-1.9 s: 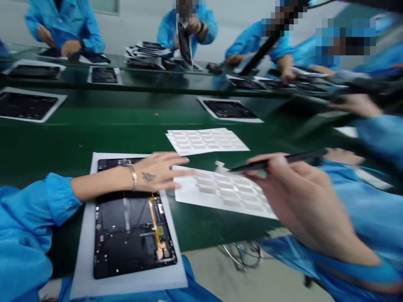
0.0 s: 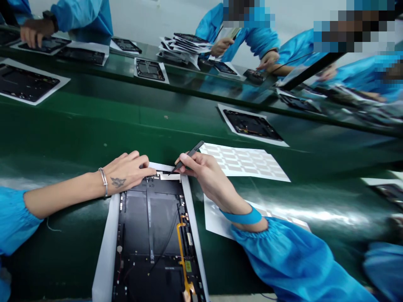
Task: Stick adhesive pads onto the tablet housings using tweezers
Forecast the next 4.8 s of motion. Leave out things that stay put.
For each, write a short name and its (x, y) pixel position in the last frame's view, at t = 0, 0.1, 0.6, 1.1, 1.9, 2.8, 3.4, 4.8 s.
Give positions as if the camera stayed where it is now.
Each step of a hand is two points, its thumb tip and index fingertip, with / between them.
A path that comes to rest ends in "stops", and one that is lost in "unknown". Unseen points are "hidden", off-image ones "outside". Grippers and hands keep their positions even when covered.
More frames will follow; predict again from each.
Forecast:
black tweezers: (188, 156) (187, 156) (187, 156) (194, 158) (183, 170) (201, 199) (214, 185) (209, 171)
left hand: (140, 174)/(150, 175) (140, 174)/(151, 175) (137, 174)/(154, 174) (138, 173)/(155, 173) (137, 174)/(153, 173) (149, 173)/(161, 176) (151, 174)/(164, 175) (143, 176)/(155, 177)
right hand: (179, 153)/(180, 166) (178, 153)/(180, 167) (177, 153)/(177, 165) (183, 155)/(176, 164) (172, 169)/(166, 176) (187, 192)/(179, 188) (199, 182)/(191, 181) (198, 171)/(191, 173)

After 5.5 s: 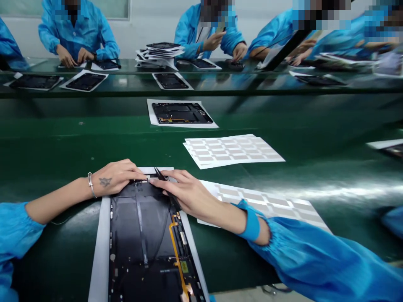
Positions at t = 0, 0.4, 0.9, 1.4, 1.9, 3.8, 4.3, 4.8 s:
black tweezers: (167, 187) (164, 181) (168, 177) (180, 187) (219, 169) (291, 197) (271, 191) (264, 188)
black tablet housing on white liner: (150, 242) (150, 242) (150, 242) (150, 242) (137, 204) hidden hidden hidden
black tablet housing on white liner: (181, 113) (181, 113) (181, 113) (181, 113) (181, 113) hidden (138, 234) (138, 234)
small pale adhesive pad: (153, 180) (153, 180) (153, 180) (153, 180) (135, 154) hidden hidden hidden
left hand: (131, 176)/(149, 180) (130, 177)/(144, 183) (131, 179)/(147, 184) (138, 176)/(147, 182) (110, 150)/(106, 154) unknown
right hand: (170, 189)/(153, 185) (162, 182)/(148, 181) (160, 180)/(151, 179) (172, 188)/(159, 184) (205, 172)/(194, 167) (287, 193)/(259, 193) (265, 185)/(247, 192) (259, 183)/(243, 192)

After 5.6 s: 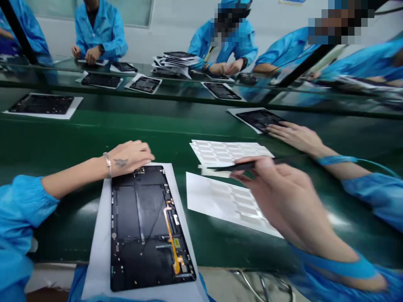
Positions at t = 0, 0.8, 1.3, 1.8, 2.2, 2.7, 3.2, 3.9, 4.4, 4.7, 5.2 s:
black tweezers: (255, 164) (171, 155) (171, 155) (171, 155) (172, 156) (164, 161) (163, 167) (183, 161) (181, 156) (168, 161) (167, 164)
small pale adhesive pad: (215, 172) (154, 170) stops
left hand: (154, 165)/(158, 164) (134, 173)/(142, 174) (134, 173)/(142, 174) (134, 173)/(142, 173) (131, 173)/(145, 173) (131, 172)/(144, 172) (131, 172)/(143, 172) (135, 172)/(149, 172) (143, 171)/(161, 170) (126, 173)/(143, 175) (128, 174)/(145, 176)
right hand: (252, 157)/(234, 164) (165, 150)/(167, 165) (165, 150)/(167, 166) (165, 150)/(166, 165) (165, 151)/(162, 162) (157, 160)/(152, 167) (157, 166)/(150, 169) (177, 158)/(171, 167) (172, 153)/(163, 158) (161, 159)/(155, 170) (161, 163)/(157, 174)

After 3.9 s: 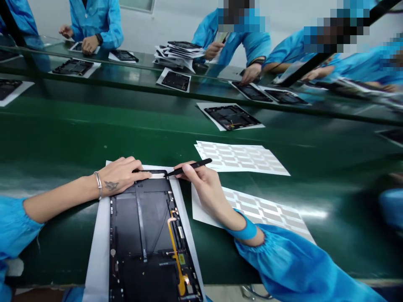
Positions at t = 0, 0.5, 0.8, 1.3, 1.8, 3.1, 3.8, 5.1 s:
black tweezers: (189, 167) (188, 162) (173, 168) (172, 171) (193, 167) (170, 179) (223, 170) (241, 198)
black tablet housing on white liner: (151, 237) (151, 237) (151, 237) (151, 237) (151, 237) (151, 237) (150, 242) (91, 86)
black tablet housing on white liner: (230, 117) (230, 117) (230, 117) (230, 117) (230, 117) (230, 117) (230, 117) (184, 102)
left hand: (134, 176)/(149, 176) (143, 176)/(163, 174) (125, 178)/(143, 180) (127, 179)/(145, 180) (133, 176)/(145, 177) (142, 171)/(151, 165) (139, 168)/(133, 169) (163, 110)/(161, 107)
right hand: (183, 165)/(174, 172) (179, 160)/(167, 163) (166, 166)/(157, 175) (165, 171)/(159, 180) (188, 168)/(178, 170) (165, 179)/(154, 175) (209, 177)/(197, 168) (239, 200)/(221, 186)

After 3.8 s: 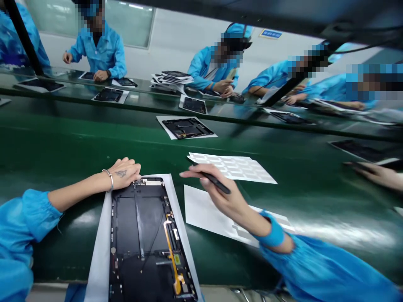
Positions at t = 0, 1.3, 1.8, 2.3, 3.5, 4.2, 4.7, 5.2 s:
black tweezers: (209, 175) (234, 205) (271, 204) (284, 208) (242, 188) (199, 173) (174, 175) (173, 174)
black tablet housing on white liner: (149, 242) (61, 123) stops
black tablet housing on white liner: (187, 128) (178, 121) (157, 142) (130, 239) (130, 239) (146, 247) stops
small pale adhesive pad: hidden hidden hidden hidden hidden (175, 186) (158, 188) (158, 188)
left hand: (140, 176)/(134, 178) (161, 127)/(159, 124) (154, 158)/(149, 162) (199, 243)/(195, 236) (207, 213)/(222, 213) (140, 179)/(140, 182) (137, 186)/(144, 188) (138, 186)/(144, 188)
right hand: (199, 182)/(188, 174) (233, 207)/(215, 194) (260, 201)/(243, 190) (280, 204)/(258, 200) (234, 185)/(230, 193) (197, 168)/(191, 179) (168, 170)/(169, 182) (167, 170)/(169, 182)

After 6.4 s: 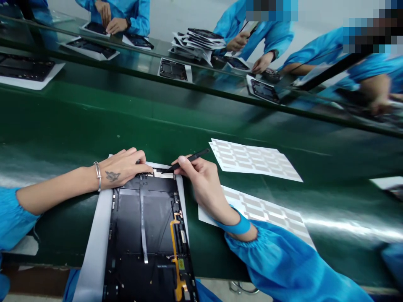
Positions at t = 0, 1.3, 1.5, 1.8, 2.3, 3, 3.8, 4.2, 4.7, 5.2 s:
black tweezers: (186, 161) (176, 174) (182, 165) (198, 165) (198, 164) (197, 163) (183, 164) (182, 170) (202, 173) (210, 161)
left hand: (137, 169)/(150, 173) (137, 170)/(148, 172) (138, 170)/(146, 172) (143, 174)/(154, 173) (142, 174)/(154, 173) (141, 173)/(153, 173) (144, 178)/(152, 174) (146, 176)/(152, 176) (146, 177)/(151, 178) (150, 170)/(154, 168)
right hand: (177, 156)/(174, 168) (166, 172)/(158, 173) (176, 164)/(168, 170) (192, 161)/(182, 167) (192, 159)/(182, 166) (191, 159)/(181, 171) (178, 160)/(166, 169) (174, 168)/(164, 179) (191, 172)/(183, 178) (202, 158)/(191, 166)

